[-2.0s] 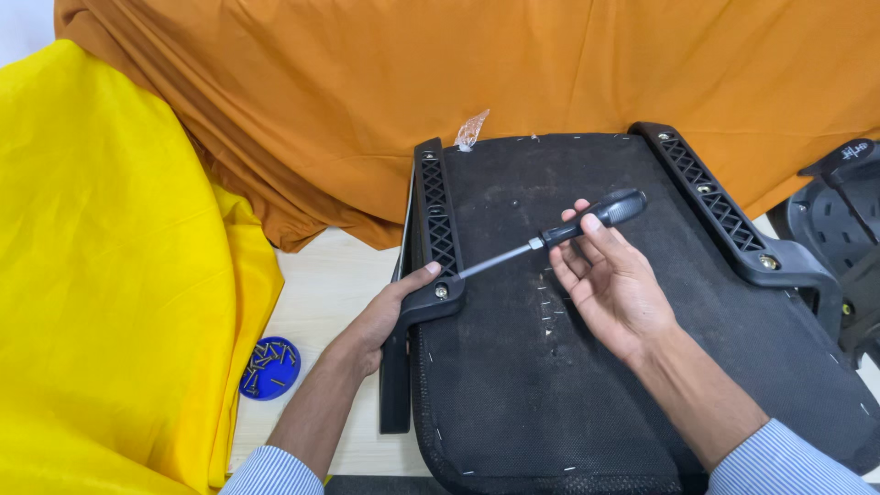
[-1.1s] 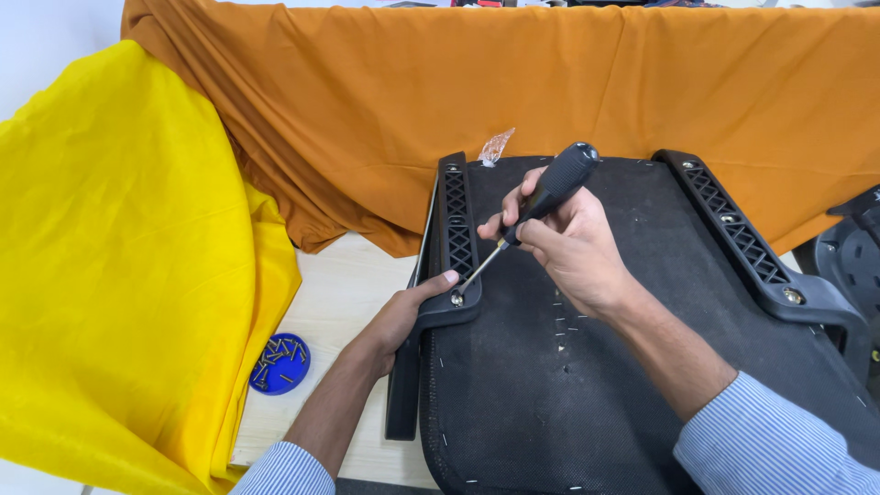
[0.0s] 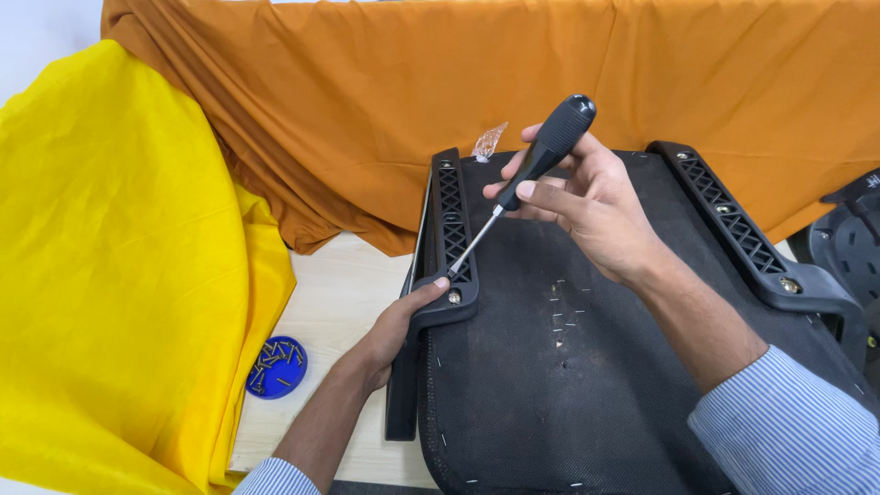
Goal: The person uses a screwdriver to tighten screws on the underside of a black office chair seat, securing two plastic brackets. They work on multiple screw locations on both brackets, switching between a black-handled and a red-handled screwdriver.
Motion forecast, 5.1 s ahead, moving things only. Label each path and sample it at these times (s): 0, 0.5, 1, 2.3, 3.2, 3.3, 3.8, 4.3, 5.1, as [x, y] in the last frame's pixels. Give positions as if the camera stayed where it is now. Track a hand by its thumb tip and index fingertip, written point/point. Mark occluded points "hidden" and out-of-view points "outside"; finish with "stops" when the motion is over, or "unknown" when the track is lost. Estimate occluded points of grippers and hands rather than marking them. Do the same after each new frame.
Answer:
black-handled screwdriver: [533, 168] [521, 184] [484, 192] [413, 271] [547, 198] [543, 200] [530, 197] [528, 195] [534, 199]
right hand: [527, 183]/[524, 133] [512, 202]/[507, 157] [479, 219]/[459, 170] [434, 296]/[439, 276] [525, 216]/[516, 200] [518, 222]/[509, 206] [503, 231]/[502, 201] stops

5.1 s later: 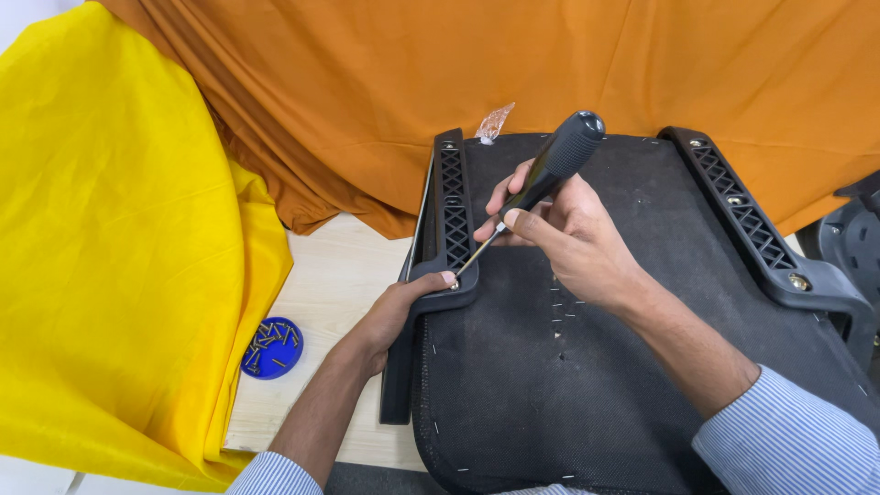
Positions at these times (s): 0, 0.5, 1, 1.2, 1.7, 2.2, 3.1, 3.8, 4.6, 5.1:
black-handled screwdriver: [542, 183] [544, 186] [542, 182] [537, 180] [529, 185] [474, 177] [439, 188] [411, 201] [465, 168] [481, 192]
left hand: [448, 276]/[452, 303] [444, 269]/[457, 297] [442, 267]/[458, 299] [443, 268]/[460, 297] [448, 273]/[454, 300] [448, 271]/[457, 293] [449, 272]/[456, 292] [444, 274]/[452, 289] [443, 265]/[460, 292] [446, 268]/[459, 285]
right hand: [514, 212]/[512, 189] [515, 218]/[516, 197] [513, 214]/[511, 194] [510, 214]/[508, 195] [505, 218]/[501, 198] [463, 233]/[452, 220] [432, 240]/[422, 229] [429, 233]/[423, 249] [463, 203]/[439, 198] [454, 244]/[467, 211]

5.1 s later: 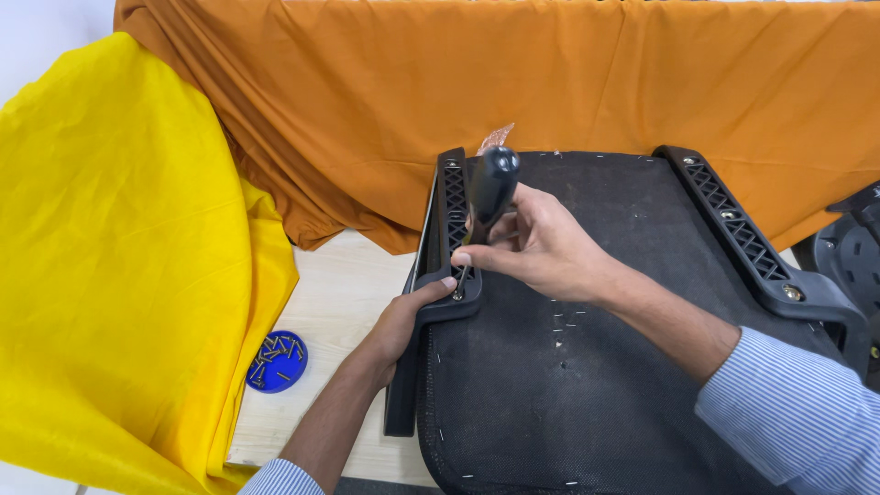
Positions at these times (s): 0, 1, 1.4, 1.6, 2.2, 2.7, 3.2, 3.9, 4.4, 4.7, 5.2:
black-handled screwdriver: [485, 209] [508, 207] [484, 197] [488, 196] [458, 210] [469, 209] [450, 235] [456, 209] [477, 198] [487, 209] [479, 191]
left hand: [451, 283]/[464, 299] [447, 283]/[464, 311] [448, 286]/[463, 308] [449, 285]/[463, 304] [453, 290]/[463, 306] [451, 286]/[465, 308] [445, 289]/[460, 305] [450, 283]/[460, 301] [451, 287]/[464, 309] [454, 290]/[465, 305] [455, 285]/[425, 285]
right hand: [459, 258]/[472, 227] [455, 243]/[485, 247] [475, 239]/[452, 236] [471, 246]/[449, 235] [435, 260]/[437, 248] [461, 251]/[444, 242] [425, 274]/[452, 246] [435, 250]/[456, 238] [459, 228]/[442, 230] [460, 254]/[475, 239] [470, 223]/[448, 219]

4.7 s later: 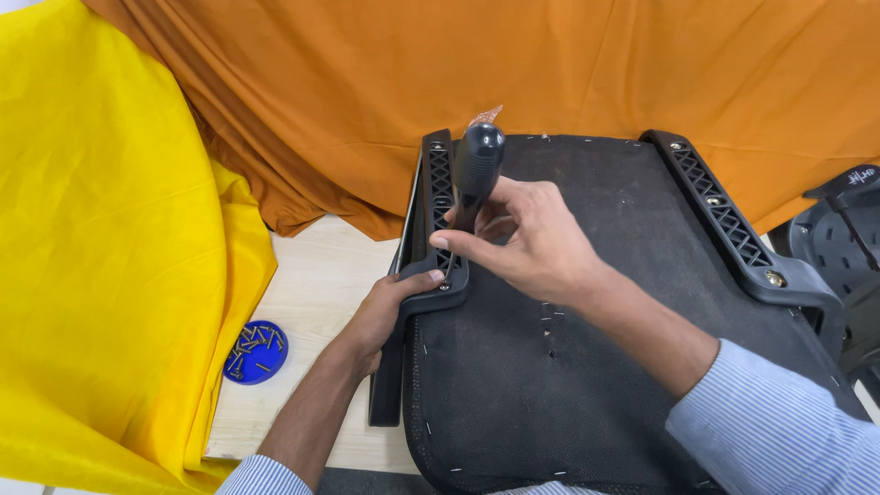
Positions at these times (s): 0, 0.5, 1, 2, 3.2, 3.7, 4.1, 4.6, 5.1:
black-handled screwdriver: [472, 193] [464, 173] [444, 207] [474, 220] [470, 223] [465, 216] [483, 210] [482, 209] [492, 218]
left hand: [437, 277]/[449, 291] [438, 271]/[407, 272] [454, 275]/[442, 254] [436, 270]/[421, 303] [443, 272]/[429, 309] [438, 270]/[436, 303] [441, 270]/[427, 305] [443, 269]/[428, 303] [441, 267]/[427, 297]
right hand: [444, 239]/[459, 223] [454, 207]/[431, 203] [429, 248]/[425, 240] [487, 226]/[460, 202] [460, 214]/[465, 186] [461, 211]/[453, 192] [492, 205]/[471, 184] [478, 213]/[479, 174] [497, 184]/[543, 178]

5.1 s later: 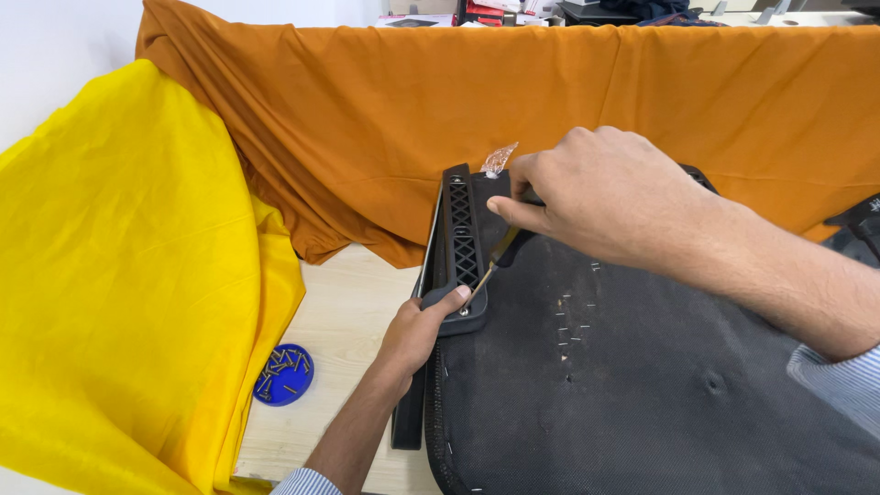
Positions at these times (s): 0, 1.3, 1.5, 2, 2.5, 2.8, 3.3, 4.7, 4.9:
black-handled screwdriver: [507, 245] [492, 232] [492, 226] [479, 244] [486, 238] [495, 226] [482, 227] [483, 231] [489, 233]
left hand: [461, 292]/[448, 321] [475, 305]/[471, 283] [483, 314]/[477, 298] [485, 319]/[479, 305] [484, 315]/[481, 305] [485, 316]/[482, 298] [485, 320]/[477, 307] [500, 268]/[480, 242] [500, 260]/[477, 244]
right hand: [511, 214]/[554, 207] [464, 206]/[473, 201] [505, 141]/[475, 202] [461, 174]/[469, 236] [476, 173]/[483, 233] [494, 146]/[494, 206] [492, 164]/[468, 221] [498, 156]/[447, 188] [482, 166]/[452, 198]

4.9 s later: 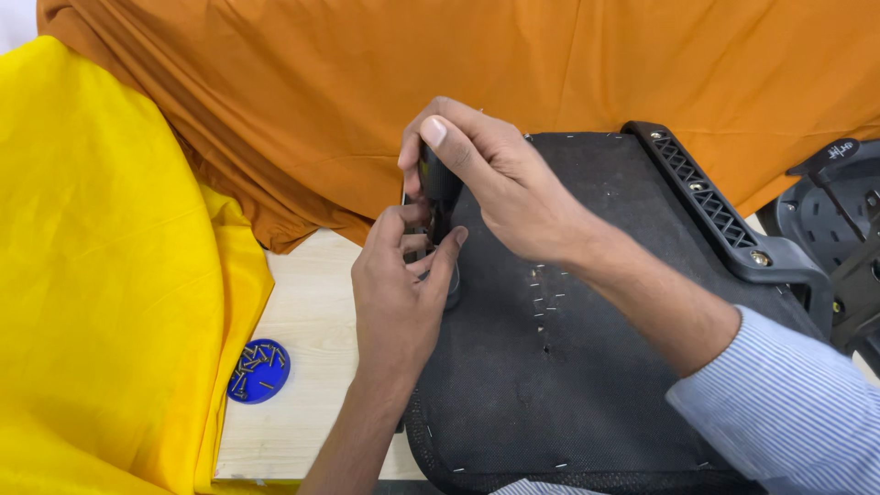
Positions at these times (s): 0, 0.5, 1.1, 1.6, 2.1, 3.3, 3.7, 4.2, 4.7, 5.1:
left hand: [461, 229]/[437, 214] [455, 247]/[455, 221] [451, 309]/[393, 281] [444, 286]/[427, 282] [443, 285]/[426, 291] [443, 321]/[423, 320] [443, 320]/[430, 313] [435, 286]/[406, 279] [438, 286]/[411, 252] [458, 257]/[472, 258]
right hand: [426, 126]/[402, 165] [449, 211]/[452, 175] [453, 233]/[426, 215] [433, 223]/[406, 199] [445, 226]/[426, 199] [460, 223]/[437, 204] [460, 202]/[464, 183] [473, 221]/[450, 205] [450, 214]/[424, 188] [413, 117]/[469, 184]

